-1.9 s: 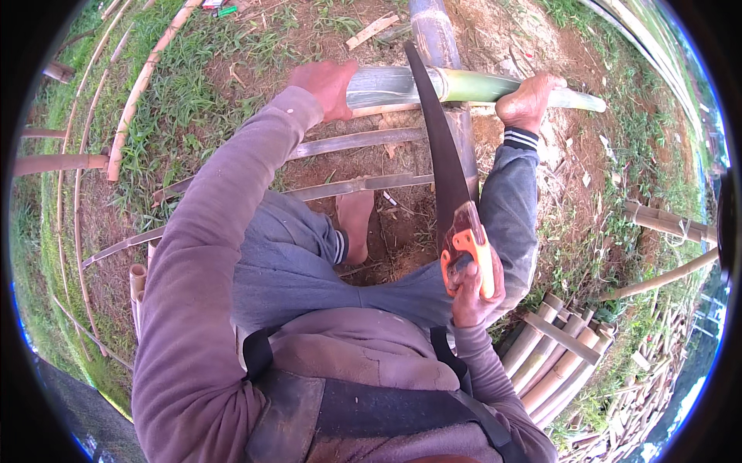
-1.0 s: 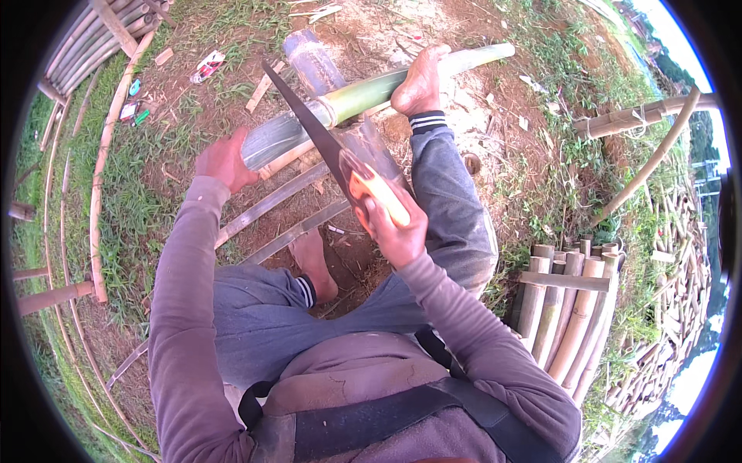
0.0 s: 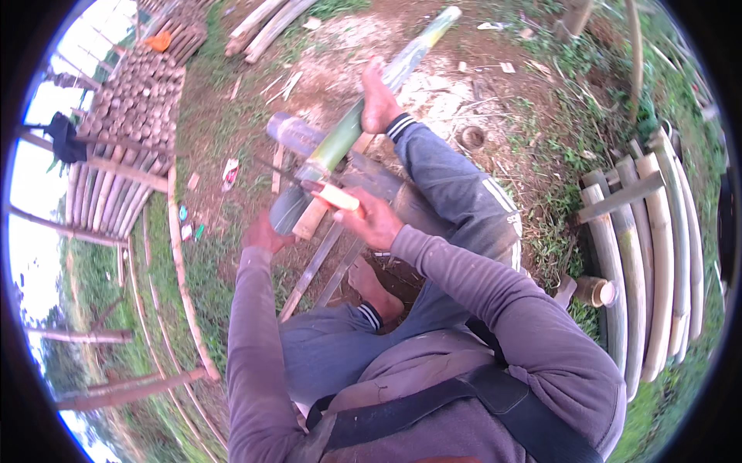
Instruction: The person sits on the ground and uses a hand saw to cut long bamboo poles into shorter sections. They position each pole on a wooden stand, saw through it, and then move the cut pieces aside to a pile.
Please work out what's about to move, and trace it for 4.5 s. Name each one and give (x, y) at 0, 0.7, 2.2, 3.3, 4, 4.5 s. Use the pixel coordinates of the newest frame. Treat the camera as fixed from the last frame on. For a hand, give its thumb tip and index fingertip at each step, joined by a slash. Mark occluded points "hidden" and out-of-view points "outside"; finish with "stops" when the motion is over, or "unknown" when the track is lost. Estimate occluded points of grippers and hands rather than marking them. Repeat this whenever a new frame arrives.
hand saw with orange handle: (311, 185) (329, 189) (305, 165) (318, 173) (320, 168) (389, 198)
long green bamboo pole: (359, 118) (344, 136) (335, 143) (351, 126) stops
left hand: (296, 236)/(272, 213) (302, 233)/(284, 215) (306, 226)/(291, 209) (306, 227)/(288, 206) (311, 222)/(296, 203) (312, 219)/(295, 196)
right hand: (339, 216)/(343, 195) (366, 197)/(372, 193) (318, 146)/(332, 158) (348, 181)/(355, 180) (341, 162)/(348, 163) (441, 220)/(446, 216)

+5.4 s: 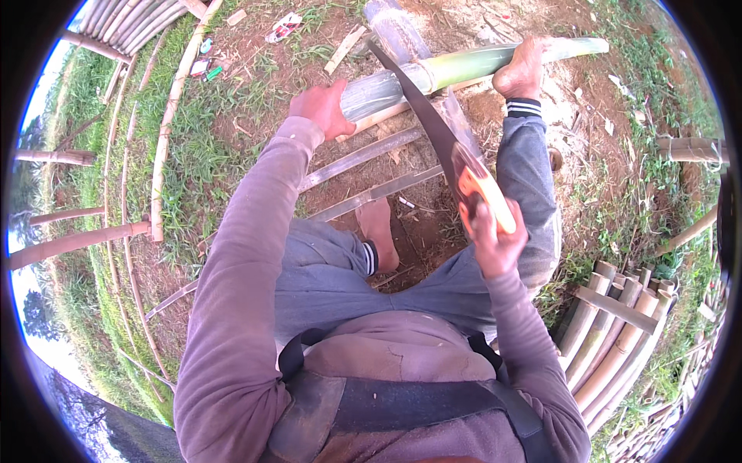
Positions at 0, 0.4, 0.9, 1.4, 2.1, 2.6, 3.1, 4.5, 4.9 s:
hand saw with orange handle: (446, 145) (419, 88) (417, 87) (420, 88) (457, 157) (462, 163) (463, 162) (456, 147) (433, 111)
right hand: (476, 196)/(480, 190) (445, 137)/(457, 133) (445, 128)/(455, 123) (448, 135)/(459, 131) (485, 200)/(488, 193) (492, 211)/(495, 204) (493, 206)/(496, 200) (484, 179)/(486, 175) (461, 144)/(467, 146)

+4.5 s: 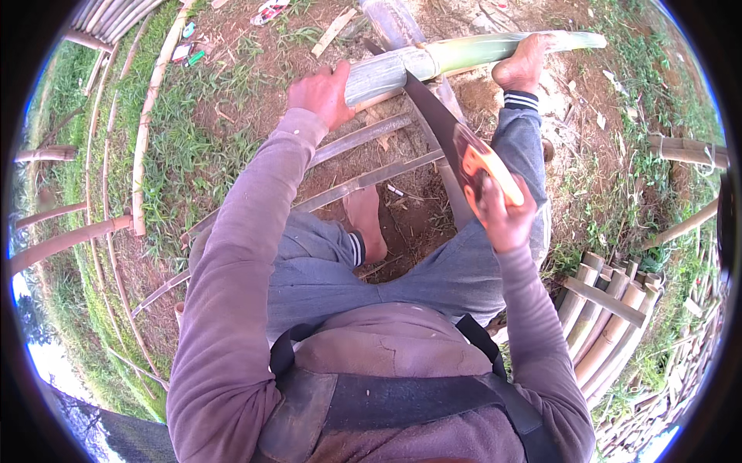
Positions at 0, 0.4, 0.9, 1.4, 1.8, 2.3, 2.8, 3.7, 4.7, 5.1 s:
hand saw with orange handle: (450, 137) (428, 99) (431, 102) (433, 106) (419, 74) (421, 86) (442, 120) (363, 128) (368, 131) (361, 123)
long green bamboo pole: (478, 50) (483, 47) (483, 48) (484, 49) (491, 50) (489, 51) (487, 50) (562, 70) (562, 70) (555, 63)
short grey-green bamboo section: hidden hidden hidden hidden (371, 79) (370, 80) (370, 81) (406, 143) hidden hidden
left hand: (348, 106)/(343, 70) (347, 107)/(344, 66) (349, 108)/(345, 68) (350, 107)/(346, 67) (353, 108)/(347, 67) (352, 111)/(347, 71) (354, 111)/(345, 70) (351, 127)/(373, 125) (369, 150)/(367, 138) (412, 110)/(392, 62)
right hand: (479, 170)/(480, 165) (455, 133)/(460, 135) (458, 137)/(463, 136) (463, 142)/(466, 142) (445, 105)/(455, 109) (446, 120)/(457, 118) (459, 147)/(468, 143) (392, 160)/(384, 150) (470, 229)/(511, 211) (482, 231)/(515, 214)

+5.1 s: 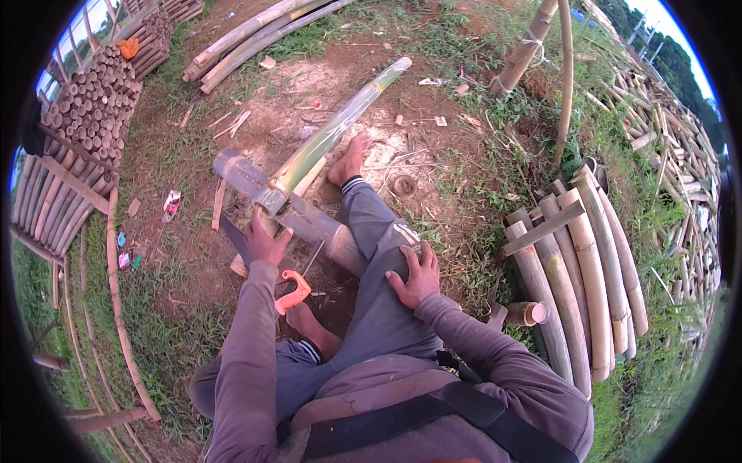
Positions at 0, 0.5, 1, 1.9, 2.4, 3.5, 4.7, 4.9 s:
hand saw with orange handle: (249, 255) (249, 255) (249, 255) (249, 255) (266, 265) (279, 271) stops
long green bamboo pole: (334, 130) (323, 139) (280, 225) (243, 270) (262, 237) stops
split bamboo measuring strip: (246, 285) (246, 285) (246, 285) (246, 285) (211, 347) (170, 392) (211, 295) (216, 286)
left hand: (286, 233)/(254, 210) (281, 214)/(254, 201) (230, 335)/(196, 317) (173, 398)/(176, 401) (250, 346)/(238, 334) (210, 363)/(200, 370) (235, 298)/(223, 287) (234, 298)/(223, 287)
right hand: (386, 276)/(401, 245) (392, 275)/(405, 246) (302, 180)/(287, 190) (313, 303)/(297, 283) (310, 299)/(299, 287) (262, 320)/(231, 295) (272, 272)/(257, 253) (298, 326)/(290, 311)

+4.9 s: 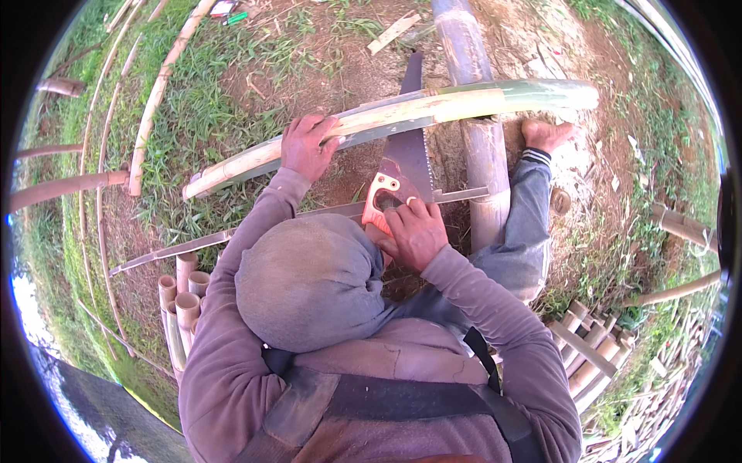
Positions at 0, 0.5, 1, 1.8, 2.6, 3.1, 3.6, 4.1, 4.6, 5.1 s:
hand saw with orange handle: (406, 156) (441, 200) (556, 181) (501, 125) (503, 128) (509, 131) (515, 126) (519, 126) (516, 103) (518, 105)
long green bamboo pole: (412, 116) (412, 116) (412, 116) (412, 116) (412, 116) (415, 106) (422, 101) (433, 93) stops
split bamboo measuring strip: (342, 125) (349, 113) (349, 110) (341, 115) (274, 73) (293, 92) stops
left hand: (338, 141)/(335, 120) (330, 132)/(329, 113) (327, 133)/(325, 112) (326, 139)/(323, 116) (295, 79)/(288, 55) (367, 140)/(375, 92) (376, 130)/(390, 80) (444, 120)/(439, 84) stops
right hand: (385, 234)/(392, 215) (440, 303)/(453, 287) (565, 284)/(574, 271) (530, 195)/(543, 179) (526, 196)/(541, 181) (531, 197)/(544, 183) (533, 196)/(550, 181) (533, 192)/(552, 176) (533, 167)/(550, 150) (532, 175)/(548, 158)

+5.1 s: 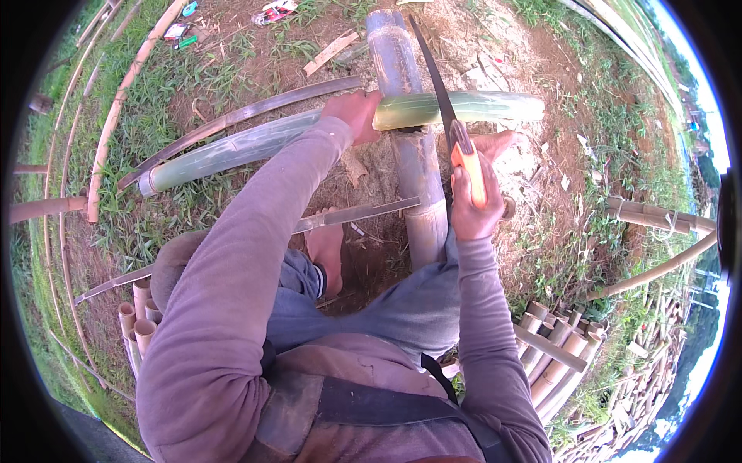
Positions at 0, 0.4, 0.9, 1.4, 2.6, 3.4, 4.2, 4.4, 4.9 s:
hand saw with orange handle: (448, 113) (458, 187) (463, 200) (464, 203) (450, 115) (465, 186) (444, 103) (456, 172) (456, 153)
right hand: (460, 181)/(476, 162) (467, 249)/(485, 229) (472, 262)/(490, 241) (473, 272)/(490, 250) (466, 169)/(475, 168) (482, 261)/(489, 250) (456, 150)/(462, 151) (467, 239)/(474, 234) (471, 211)/(479, 209)

